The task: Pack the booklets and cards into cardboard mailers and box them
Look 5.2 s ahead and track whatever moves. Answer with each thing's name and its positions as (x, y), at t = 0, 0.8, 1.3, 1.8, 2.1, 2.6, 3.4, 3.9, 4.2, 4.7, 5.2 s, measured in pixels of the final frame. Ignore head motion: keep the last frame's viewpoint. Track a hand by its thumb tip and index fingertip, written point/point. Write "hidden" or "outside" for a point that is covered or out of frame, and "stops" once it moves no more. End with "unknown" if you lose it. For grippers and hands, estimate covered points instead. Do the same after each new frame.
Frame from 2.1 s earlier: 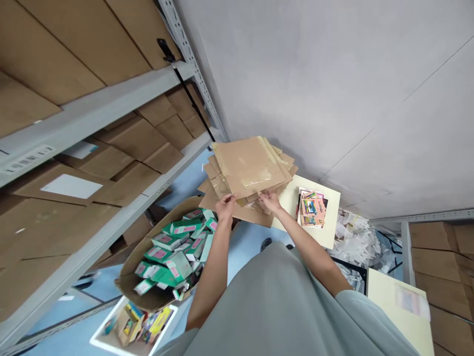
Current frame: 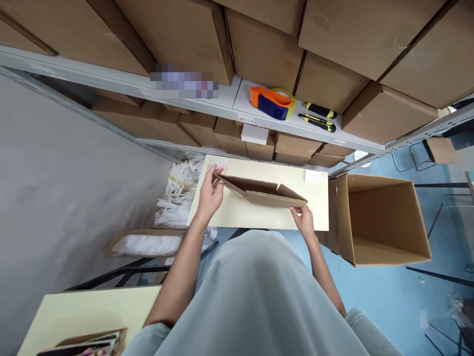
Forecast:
small brown cardboard mailer box: (261, 191) (263, 192) (261, 187) (262, 183) (263, 180) (265, 183) (268, 190) (266, 192) (264, 191) (260, 191) (260, 191)
orange and blue tape dispenser: (272, 102) (272, 102) (272, 102) (272, 102) (272, 102) (272, 102) (272, 102) (272, 102) (272, 102) (265, 99) (263, 134)
left hand: (224, 179)/(218, 166) (231, 200)/(237, 184) (244, 198)/(245, 190) (248, 191)/(244, 182) (255, 179)/(237, 157) (250, 177)/(248, 175) (250, 183)/(246, 174) (249, 185)/(246, 176) (246, 183)/(246, 171) (250, 112)/(255, 97) (249, 153)/(249, 147)
right hand: (290, 206)/(292, 208) (285, 200)/(285, 199) (278, 195)/(278, 191) (276, 203)/(278, 189) (282, 186)/(287, 173) (285, 187)/(286, 181) (289, 182)/(289, 181) (286, 184)/(286, 185) (283, 182)/(283, 183) (265, 106)/(272, 98) (256, 140)/(260, 139)

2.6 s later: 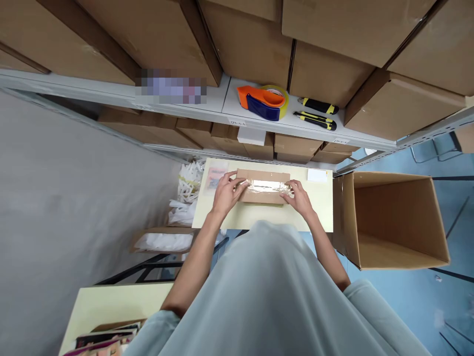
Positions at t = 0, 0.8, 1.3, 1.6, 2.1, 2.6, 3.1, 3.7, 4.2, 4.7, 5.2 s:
orange and blue tape dispenser: (263, 102) (263, 102) (263, 102) (263, 102) (255, 98) (252, 141) (247, 184) (253, 198) (263, 201) (265, 215) (268, 195)
left hand: (245, 183)/(244, 180) (248, 187)/(245, 177) (247, 188)/(245, 178) (243, 187)/(244, 174) (235, 117)/(239, 100) (235, 164)/(235, 157) (227, 198)/(228, 189) (227, 193)/(232, 192) (239, 206)/(241, 205) (220, 238)/(228, 235) (226, 197)/(225, 199)
right hand: (283, 192)/(284, 185) (289, 185)/(289, 183) (286, 187)/(286, 187) (282, 185)/(282, 186) (255, 107)/(262, 96) (242, 150)/(250, 146) (235, 197)/(242, 187) (260, 214)/(259, 205) (269, 215)/(268, 209) (275, 223)/(272, 220) (267, 202)/(278, 200)

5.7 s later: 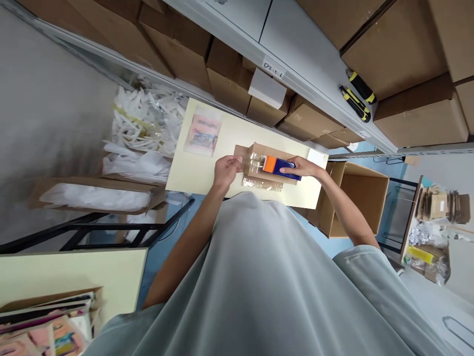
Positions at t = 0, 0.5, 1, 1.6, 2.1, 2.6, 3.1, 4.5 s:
orange and blue tape dispenser: (281, 167) (279, 167) (280, 167) (324, 177) (319, 177) (313, 185) (303, 181) (318, 60)
right hand: (279, 171)/(288, 173) (275, 169)/(288, 172) (274, 171)/(287, 171) (323, 182)/(328, 186) (314, 182)/(320, 184) (311, 188)/(315, 191) (302, 183)/(304, 183) (281, 176)/(286, 171)

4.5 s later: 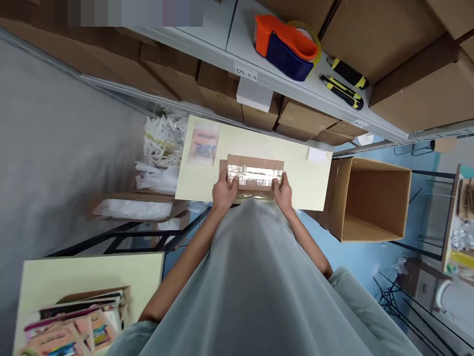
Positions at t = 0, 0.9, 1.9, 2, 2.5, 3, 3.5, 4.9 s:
small brown cardboard mailer box: (254, 176) (267, 153) (265, 160) (263, 162) (263, 165) (260, 169) (264, 162) (257, 162)
pink booklet in translucent sleeve: (204, 145) (204, 145) (204, 145) (204, 145) (204, 145) (204, 145) (204, 145) (197, 134)
left hand: (237, 177)/(229, 169) (233, 169)/(232, 160) (233, 160)/(235, 158) (234, 164)/(235, 165) (255, 175)/(254, 170) (248, 189)/(248, 187) (249, 180)/(250, 182) (198, 148)/(199, 145)
right hand: (275, 178)/(283, 172) (291, 179)/(293, 171) (295, 176)/(291, 173) unknown

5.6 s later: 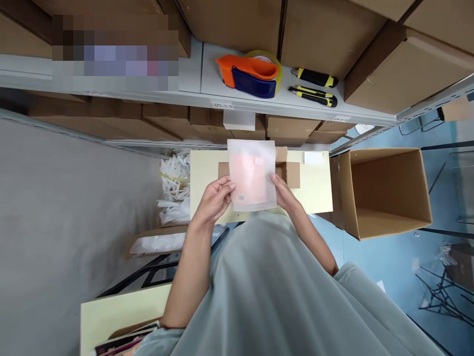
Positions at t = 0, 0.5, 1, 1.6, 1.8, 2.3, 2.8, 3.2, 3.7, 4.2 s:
small brown cardboard mailer box: (284, 172) (284, 172) (284, 172) (284, 172) (284, 172) (284, 172) (284, 172) (259, 178) (261, 176) (262, 181)
pink booklet in translucent sleeve: (252, 175) (261, 170) (265, 177) (268, 180) (269, 180) (259, 176) (266, 181) (262, 179) stops
left hand: (236, 184)/(238, 180) (252, 183)/(253, 180) (264, 184)/(266, 175) (259, 180)/(253, 169) (259, 178)/(253, 168) (253, 172)/(255, 163) (266, 179)/(270, 176) (227, 180)/(214, 169) (248, 199)/(248, 180) (248, 178)/(240, 153)
right hand: (269, 173)/(258, 174) (272, 172)/(273, 171) (262, 176)/(266, 170) (270, 176)/(275, 168) (271, 175)/(275, 170) (270, 169)/(273, 167) (280, 177)/(278, 174) (299, 182)/(304, 178) (277, 200)/(275, 183) (280, 177)/(290, 161)

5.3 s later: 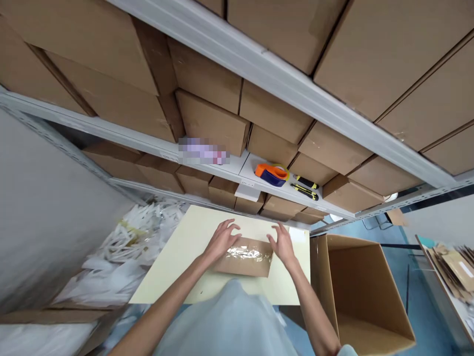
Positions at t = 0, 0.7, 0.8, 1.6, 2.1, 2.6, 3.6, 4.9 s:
orange and blue tape dispenser: (272, 174) (268, 173) (270, 175) (258, 244) (258, 258) (264, 265) (282, 273) (248, 255)
left hand: (239, 233)/(239, 231) (265, 197)/(268, 192) (263, 201)/(265, 195) (237, 243)/(240, 231) (240, 255)/(250, 248) (248, 259)/(252, 265) unknown
right hand: (270, 234)/(270, 227) (273, 183)/(275, 174) (271, 187)/(274, 179) (251, 256)/(251, 246) (259, 277)/(259, 268) (266, 286)/(265, 275) (285, 293)/(284, 287) (246, 263)/(258, 264)

